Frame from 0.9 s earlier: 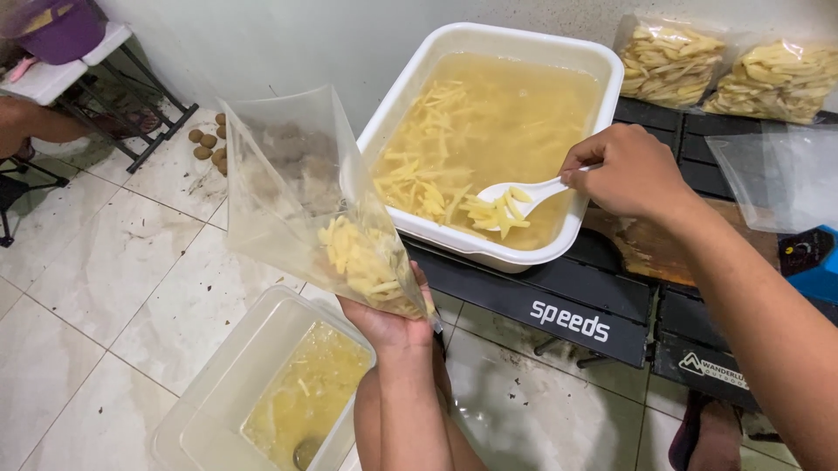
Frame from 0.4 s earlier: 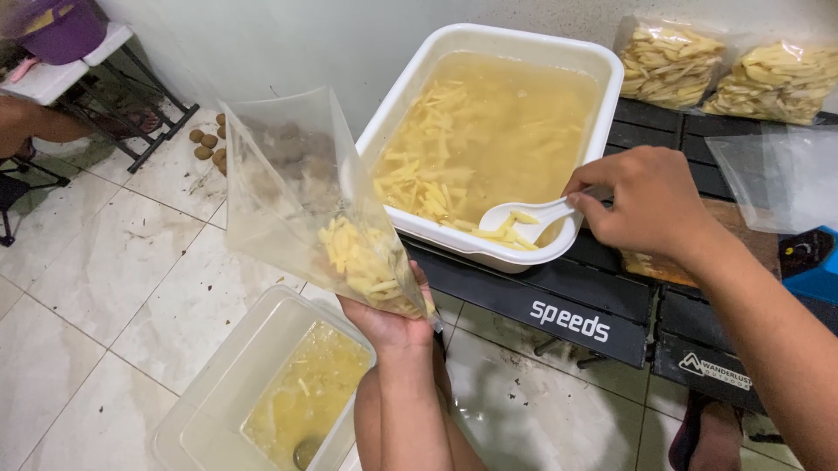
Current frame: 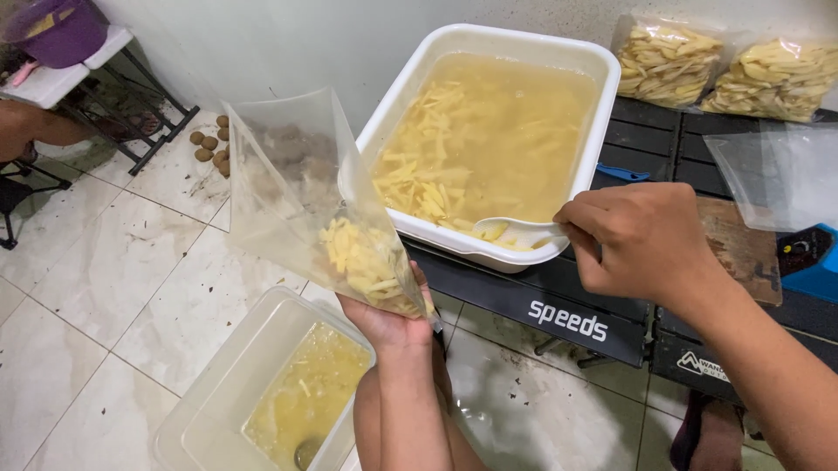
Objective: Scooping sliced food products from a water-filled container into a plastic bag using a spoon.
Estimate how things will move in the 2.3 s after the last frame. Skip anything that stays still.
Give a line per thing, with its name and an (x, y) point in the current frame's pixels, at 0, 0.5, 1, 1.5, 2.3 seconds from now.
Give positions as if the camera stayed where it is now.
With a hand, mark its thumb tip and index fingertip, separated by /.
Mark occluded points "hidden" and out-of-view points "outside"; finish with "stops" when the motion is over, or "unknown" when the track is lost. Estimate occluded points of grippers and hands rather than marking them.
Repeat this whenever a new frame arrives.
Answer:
white plastic spoon: (524, 233) (537, 200) (490, 212) (492, 197) (496, 162)
right hand: (591, 222)/(573, 234) (592, 181)/(586, 185) (521, 204)/(523, 200) (528, 182)/(530, 192) (534, 156)/(531, 158)

